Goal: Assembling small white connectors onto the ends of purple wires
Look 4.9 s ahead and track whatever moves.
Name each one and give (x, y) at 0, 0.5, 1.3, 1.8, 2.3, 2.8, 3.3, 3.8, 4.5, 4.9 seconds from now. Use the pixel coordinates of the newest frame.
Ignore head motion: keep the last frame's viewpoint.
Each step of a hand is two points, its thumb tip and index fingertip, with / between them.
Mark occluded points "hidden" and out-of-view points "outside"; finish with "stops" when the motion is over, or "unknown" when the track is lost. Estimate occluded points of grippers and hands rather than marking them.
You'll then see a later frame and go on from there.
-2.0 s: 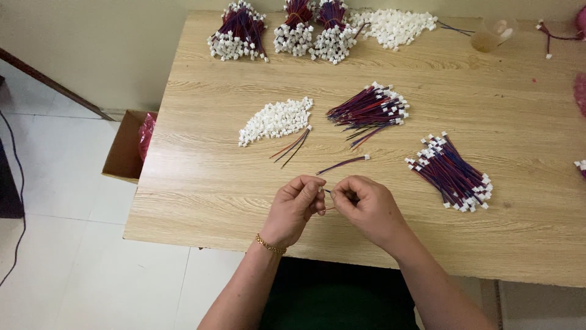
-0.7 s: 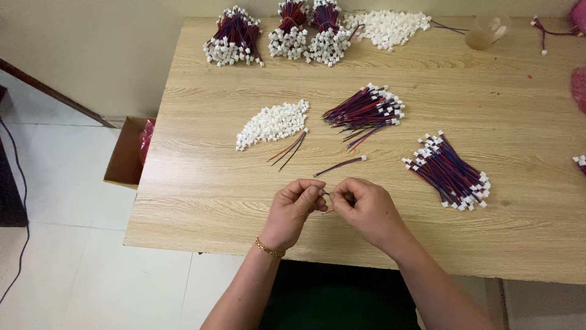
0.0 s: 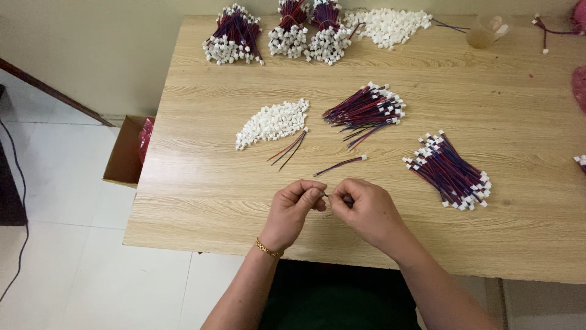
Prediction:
purple wire with white connector: (340, 164) (340, 164) (340, 164) (340, 164) (340, 164) (340, 164) (340, 164) (342, 163) (332, 185) (333, 187)
left hand: (315, 189)/(322, 187) (317, 188)/(323, 186) (322, 188)/(326, 187) (314, 182)/(321, 183) (315, 184)/(321, 184) (317, 186)/(324, 187) (317, 189)/(323, 188) (308, 191)/(308, 188) (338, 190)/(340, 184) (318, 193)/(322, 193)
right hand: (334, 198)/(338, 201) (332, 197)/(337, 202) (330, 194)/(331, 198) (328, 196)/(329, 196) (332, 191)/(335, 195) (332, 193)/(336, 197) (325, 193)/(331, 198) (359, 163)/(364, 153) (339, 189)/(339, 176) (350, 185)/(349, 172)

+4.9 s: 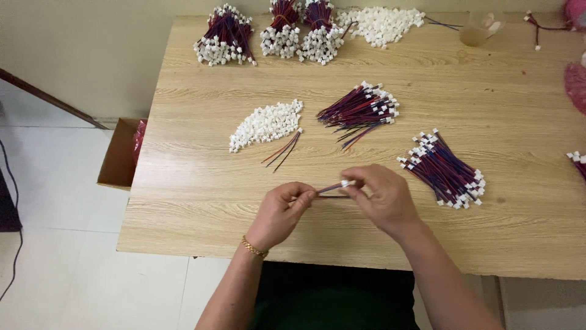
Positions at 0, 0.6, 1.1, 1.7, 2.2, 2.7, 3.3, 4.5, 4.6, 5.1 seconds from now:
left hand: (312, 194)/(316, 194) (306, 191)/(310, 196) (307, 189)/(310, 187) (311, 190)/(314, 192) (308, 189)/(311, 194) (307, 190)/(308, 194) (236, 154)/(228, 149) (303, 188)/(307, 180) stops
right hand: (345, 186)/(343, 173) (334, 189)/(334, 176) (328, 193)/(329, 194) (326, 190)/(324, 193) (324, 189)/(319, 185) (318, 190)/(316, 188) (325, 187)/(324, 188) (321, 193)/(323, 194) stops

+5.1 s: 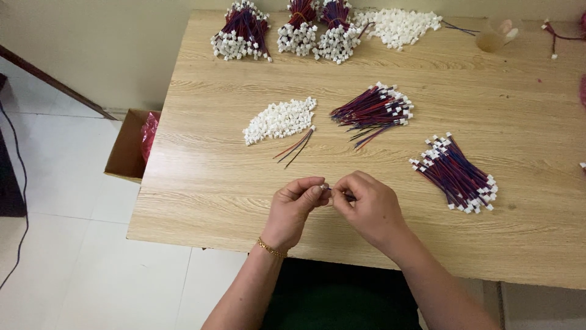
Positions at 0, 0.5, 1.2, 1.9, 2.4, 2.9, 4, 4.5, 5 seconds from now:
purple wire with white connector: (296, 147) (296, 147) (296, 147) (296, 147) (296, 147) (296, 147) (320, 164) (337, 180) (341, 178)
left hand: (319, 188)/(322, 180) (322, 188)/(324, 182) (316, 183)/(321, 178) (317, 185)/(321, 181) (318, 187)/(322, 182) (320, 188)/(324, 182) (316, 168)/(306, 169) (335, 185)/(338, 172) (324, 185)/(328, 186)
right hand: (334, 191)/(339, 193) (332, 190)/(334, 192) (329, 192)/(334, 193) (338, 187)/(341, 193) (340, 189)/(344, 195) (337, 187)/(341, 194) (347, 168)/(351, 158) (339, 176)/(337, 174) (354, 166)/(354, 168)

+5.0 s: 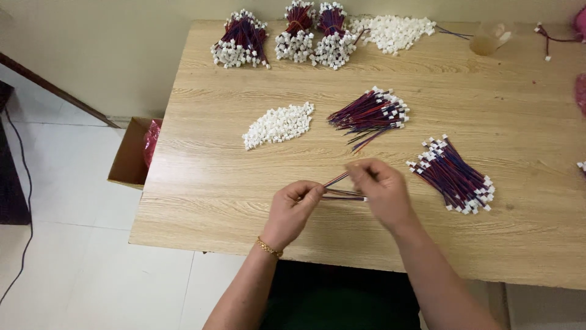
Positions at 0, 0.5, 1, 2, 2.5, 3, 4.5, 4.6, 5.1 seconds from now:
purple wire with white connector: (336, 179) (334, 183) (334, 191) (329, 194) (327, 193) (340, 185) (333, 192) stops
left hand: (320, 187)/(324, 188) (314, 189)/(318, 191) (320, 195)/(312, 179) (318, 188)/(323, 191) (317, 192)/(321, 191) (244, 155)/(234, 148) (312, 190)/(318, 184) (311, 190)/(319, 185) (316, 191)/(322, 187)
right hand: (349, 167)/(349, 169) (341, 182)/(342, 171) (336, 193)/(335, 193) (333, 194)/(329, 197) (326, 193)/(323, 191) (340, 187)/(339, 191) (332, 197)/(334, 199) stops

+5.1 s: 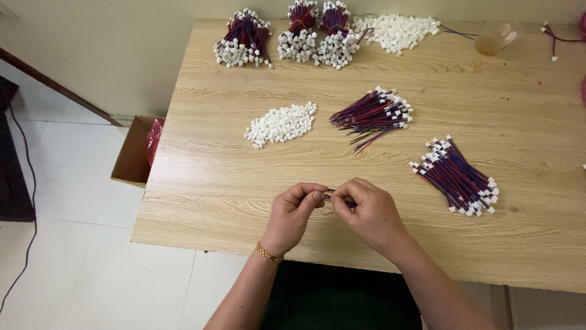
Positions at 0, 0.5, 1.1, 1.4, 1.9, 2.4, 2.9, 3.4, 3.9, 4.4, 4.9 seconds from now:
purple wire with white connector: (335, 193) (336, 193) (333, 191) (331, 192) (335, 192) (336, 193) (337, 193) (350, 188) (341, 189) stops
purple wire with white connector: hidden hidden hidden hidden hidden hidden hidden hidden (366, 127) (349, 158) (340, 190)
left hand: (318, 192)/(324, 188) (320, 191)/(327, 187) (316, 188)/(323, 184) (315, 187)/(322, 184) (319, 190)/(324, 186) (320, 190)/(325, 187) (327, 190)/(333, 186) (310, 187)/(311, 183) (308, 186)/(309, 180) (333, 178)/(332, 160) (340, 191)/(342, 192)
right hand: (333, 197)/(338, 202) (335, 195)/(337, 200) (330, 198)/(328, 194) (330, 199)/(328, 197) (335, 196)/(340, 199) (338, 197)/(342, 203) (338, 192)/(342, 201) (377, 160)/(380, 154) (388, 128)/(395, 125) (372, 165)/(375, 162) (356, 188)/(356, 181)

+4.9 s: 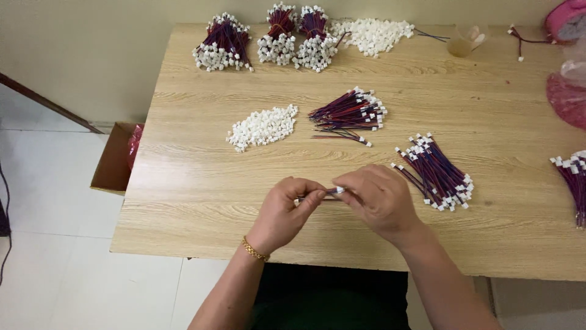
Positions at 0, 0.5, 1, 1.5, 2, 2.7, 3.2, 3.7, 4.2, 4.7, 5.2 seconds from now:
purple wire with white connector: (322, 192) (336, 178) (323, 193) (322, 191) (320, 193) (323, 185) (323, 188) (321, 193) stops
left hand: (323, 192)/(325, 194) (302, 186)/(305, 189) (316, 194)/(316, 196) (307, 188)/(310, 188) (308, 192)/(312, 193) (246, 150)/(240, 149) (263, 162)/(259, 162) (302, 188)/(304, 180) (310, 196)/(312, 189) stops
right hand: (337, 188)/(337, 182) (345, 185)/(354, 163) (324, 196)/(324, 195) (327, 192)/(327, 195) (323, 192)/(320, 190) (324, 187)/(323, 191) (322, 191)/(322, 191) (323, 196)/(323, 196) (324, 196)/(326, 196) (323, 197)/(327, 200) (324, 199)/(326, 202)

